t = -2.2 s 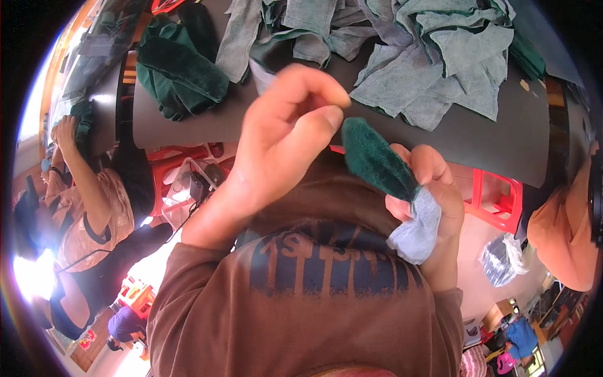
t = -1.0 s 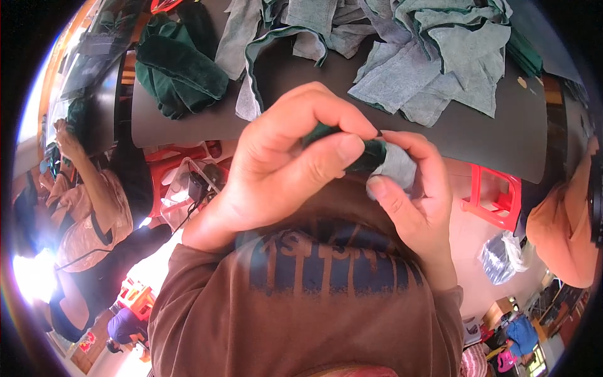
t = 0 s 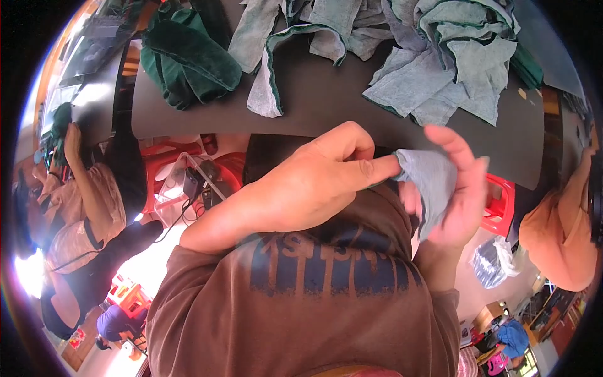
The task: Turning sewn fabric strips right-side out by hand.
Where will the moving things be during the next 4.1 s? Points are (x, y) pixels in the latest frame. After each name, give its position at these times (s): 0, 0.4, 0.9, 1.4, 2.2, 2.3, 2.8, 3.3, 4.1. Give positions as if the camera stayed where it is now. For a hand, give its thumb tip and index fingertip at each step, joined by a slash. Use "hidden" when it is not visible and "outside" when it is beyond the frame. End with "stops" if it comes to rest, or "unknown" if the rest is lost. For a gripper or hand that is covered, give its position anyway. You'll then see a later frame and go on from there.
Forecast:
green velvet strip with grey backing: (422, 177) (434, 178) (426, 163) (415, 166) (400, 153) (391, 154) (392, 162) (381, 167) (365, 204)
left hand: (362, 185)/(382, 163) (353, 187)/(406, 169) (373, 211)/(417, 168) (363, 239)/(414, 147) (341, 219)/(406, 149) (328, 223)/(402, 160) (371, 167)/(405, 153) (350, 162)/(393, 173) (361, 230)/(373, 214)
right hand: (478, 155)/(430, 128) (426, 187)/(432, 125) (486, 172)/(419, 128) (454, 145)/(368, 148) (412, 142)/(360, 121) (383, 159)/(344, 132) (433, 190)/(408, 95) (403, 164)/(356, 122) (384, 201)/(383, 190)

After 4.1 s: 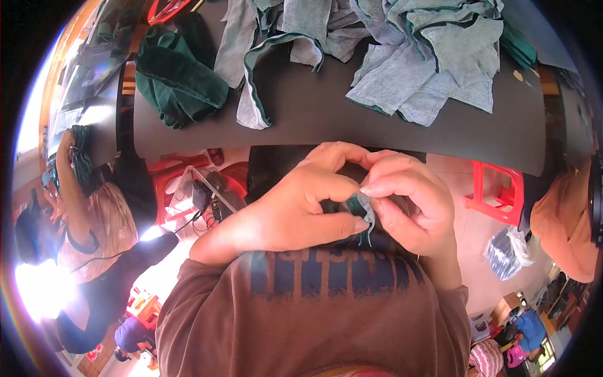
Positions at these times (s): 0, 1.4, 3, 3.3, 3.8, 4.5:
green velvet strip with grey backing: (356, 205) (363, 169) (367, 185) (370, 189) (365, 166) (358, 180)
left hand: (354, 232)/(366, 215) (354, 165)/(359, 151) (364, 185)/(373, 163) (361, 172)/(355, 155) (329, 141)/(322, 150) (349, 153)/(348, 180)
right hand: (375, 201)/(370, 191) (369, 189)/(374, 167) (380, 181)/(385, 157) (399, 166)/(369, 154) (391, 158)/(373, 160) (367, 180)/(370, 161)

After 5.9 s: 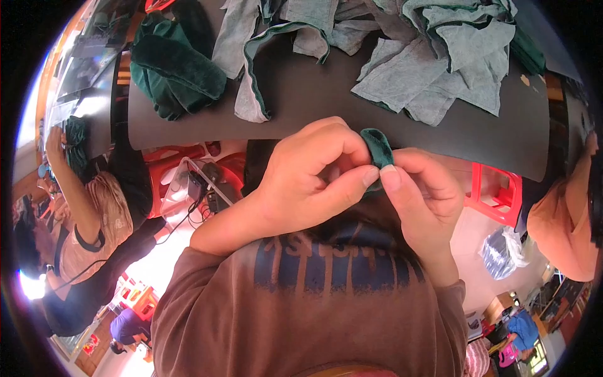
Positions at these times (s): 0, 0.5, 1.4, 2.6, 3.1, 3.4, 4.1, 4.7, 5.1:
green velvet strip with grey backing: (378, 153) (386, 167) (379, 190) (381, 209) (422, 205) (197, 42) (176, 27) stops
grey inside-out fabric strip: (254, 42) (254, 42) (254, 42) (254, 42) (254, 42) (254, 42) (254, 42) (279, 45) (328, 54)
left hand: (368, 173)/(360, 165) (362, 180)/(361, 173) (358, 189)/(356, 187) (368, 186)/(368, 194) (378, 211)/(390, 189) (179, 50)/(199, 28) (220, 60)/(201, 30) (214, 66)/(198, 38) (216, 66)/(199, 38)
right hand: (384, 176)/(386, 167) (375, 193)/(386, 184) (389, 197)/(390, 188) (389, 195)/(397, 200) (481, 192)/(459, 187) (422, 159)/(408, 142) (279, 105)/(247, 61) (307, 46)/(283, 31) (357, 59)/(329, 38)

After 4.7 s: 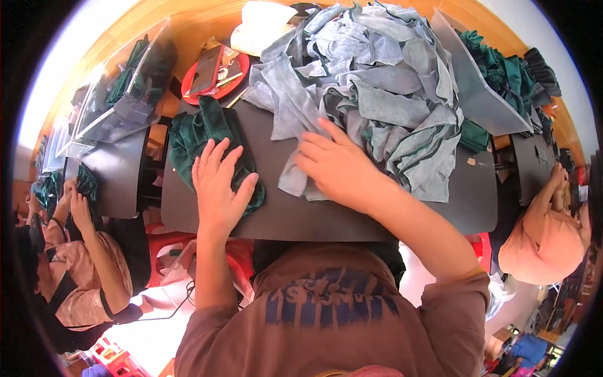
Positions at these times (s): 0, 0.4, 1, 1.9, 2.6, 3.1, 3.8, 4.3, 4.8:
grey inside-out fabric strip: hidden (319, 119) (393, 172) (458, 215) (408, 217) (377, 204) (385, 221) (387, 225) (384, 227)
grey inside-out fabric strip: hidden hidden (397, 138) (412, 183) stops
grey inside-out fabric strip: (300, 170) (332, 177) (392, 223) (392, 223) hidden hidden hidden hidden hidden
left hand: (249, 177)/(239, 150) (250, 177)/(239, 150) (296, 222)/(287, 188) (346, 204)/(354, 188) (396, 228)/(400, 215) (365, 209)/(369, 197) (375, 236)/(376, 228) (377, 232)/(378, 233) (371, 240)/(369, 224)
right hand: (318, 172)/(302, 158) (350, 180)/(333, 166) (392, 203)/(385, 192) (465, 211)/(454, 203) (391, 246)/(401, 229) (378, 237)/(389, 232) (384, 239)/(384, 236) (388, 246)/(391, 243) (388, 244)/(393, 242)

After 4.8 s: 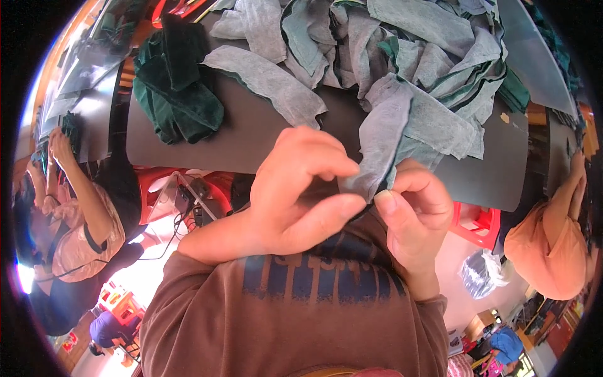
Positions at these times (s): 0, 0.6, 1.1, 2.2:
grey inside-out fabric strip: (375, 172) (366, 180) (374, 170) (361, 198)
left hand: (351, 189)/(348, 163) (351, 190)/(348, 180) (344, 199)/(360, 185) (348, 201)/(345, 198)
right hand: (377, 199)/(386, 196) (367, 198)/(375, 196) (372, 191)/(383, 189) (370, 212)/(377, 209)

